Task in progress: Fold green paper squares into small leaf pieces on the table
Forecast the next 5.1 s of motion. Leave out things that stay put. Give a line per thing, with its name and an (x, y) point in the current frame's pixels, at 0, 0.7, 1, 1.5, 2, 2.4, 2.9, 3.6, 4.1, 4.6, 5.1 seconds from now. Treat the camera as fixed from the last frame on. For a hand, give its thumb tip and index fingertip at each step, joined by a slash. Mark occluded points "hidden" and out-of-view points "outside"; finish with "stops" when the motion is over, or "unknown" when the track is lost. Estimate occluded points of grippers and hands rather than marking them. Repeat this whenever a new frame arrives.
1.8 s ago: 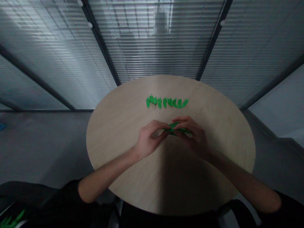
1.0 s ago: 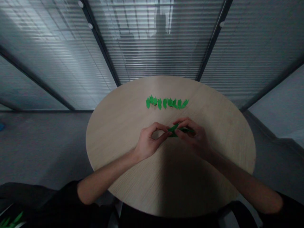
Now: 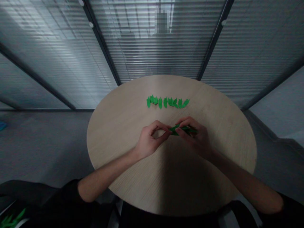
left hand: (170, 133)/(167, 132) (170, 133)/(169, 132) (170, 132)/(168, 132) (169, 134)/(168, 129) (169, 132)/(168, 130) (174, 134)/(172, 129) (174, 133)/(173, 132) (175, 134)/(173, 131) (174, 136)/(173, 131) (172, 134)/(171, 130) (171, 134)/(170, 131)
right hand: (177, 129)/(179, 130) (178, 129)/(181, 131) (178, 129)/(181, 131) (178, 128)/(181, 130) (178, 128)/(181, 131) (177, 130)/(180, 132) (176, 129)/(179, 130) (177, 130)/(179, 128) (177, 131)/(179, 129) (175, 132)/(177, 127) (175, 132)/(176, 125)

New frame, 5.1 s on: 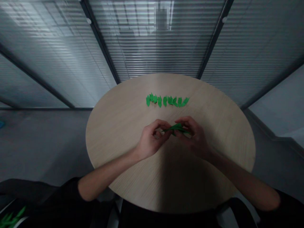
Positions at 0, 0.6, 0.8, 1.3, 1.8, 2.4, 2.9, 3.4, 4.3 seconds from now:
green folded origami paper: (178, 128) (177, 128) (178, 128) (178, 128) (178, 128) (180, 126) (181, 123) (176, 127) (171, 126)
left hand: (171, 133)/(170, 129) (171, 132)/(170, 129) (171, 132)/(171, 130) (172, 131)/(169, 129) (171, 132)/(169, 127) (171, 130)/(166, 125) (166, 124)/(162, 120) (173, 133)/(170, 134) (169, 129)/(166, 131)
right hand: (175, 131)/(176, 124) (174, 132)/(176, 124) (175, 132)/(177, 126) (174, 131)/(178, 123) (174, 131)/(180, 123) (175, 129)/(182, 121) (180, 124)/(187, 116) (173, 132)/(179, 123) (174, 130)/(178, 123)

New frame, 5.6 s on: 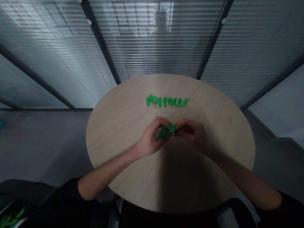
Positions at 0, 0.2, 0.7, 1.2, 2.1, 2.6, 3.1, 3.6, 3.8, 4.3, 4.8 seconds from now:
green folded origami paper: (167, 130) (167, 131) (164, 131) (163, 131) stops

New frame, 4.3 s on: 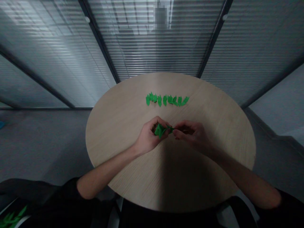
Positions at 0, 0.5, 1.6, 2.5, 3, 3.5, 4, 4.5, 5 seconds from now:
green folded origami paper: (161, 130) (161, 130) (160, 129) (161, 129) (161, 129) (161, 130) (162, 130) (165, 128) (167, 130)
left hand: (172, 132)/(165, 130) (171, 130)/(164, 129) (170, 129)/(164, 128) (171, 129)/(165, 129) (172, 129)/(164, 129) (172, 131)/(165, 130) (172, 132)/(166, 130) (169, 134)/(170, 121) (169, 136)/(174, 124)

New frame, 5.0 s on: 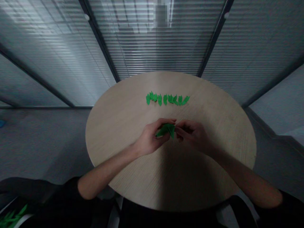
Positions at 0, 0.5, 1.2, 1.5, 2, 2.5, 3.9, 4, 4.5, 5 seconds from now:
green folded origami paper: (168, 129) (171, 131) (173, 131) (172, 126) (173, 127) (174, 127) (169, 123) (170, 123) (174, 128) (176, 126)
left hand: (169, 135)/(174, 123) (168, 137)/(179, 123) (170, 140)/(181, 125) (170, 133)/(174, 118) (168, 130)/(171, 123) (168, 130)/(169, 124) (164, 123)/(164, 120) (166, 123)/(165, 121) (169, 131)/(167, 127) (172, 131)/(170, 125)
right hand: (173, 130)/(174, 133) (174, 132)/(174, 134) (173, 130)/(175, 132) (174, 128)/(172, 128) (174, 128)/(173, 128) (174, 128)/(174, 130) (176, 126)/(174, 129) (176, 127)/(177, 124) (174, 132)/(176, 125) (176, 130)/(180, 125)

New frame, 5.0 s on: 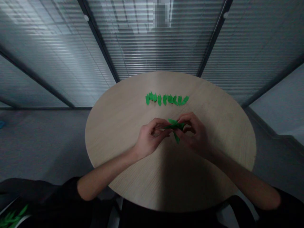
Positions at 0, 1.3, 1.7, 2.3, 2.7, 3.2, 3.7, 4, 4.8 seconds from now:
green folded origami paper: (175, 127) (176, 133) (173, 134) (171, 136) (172, 136) (172, 137) (173, 136) (174, 136) (172, 134)
right hand: (175, 130)/(179, 125) (178, 127)/(176, 126) (178, 131)/(176, 127) (175, 134)/(174, 130) (176, 133)/(176, 131) (176, 133)/(175, 130) stops

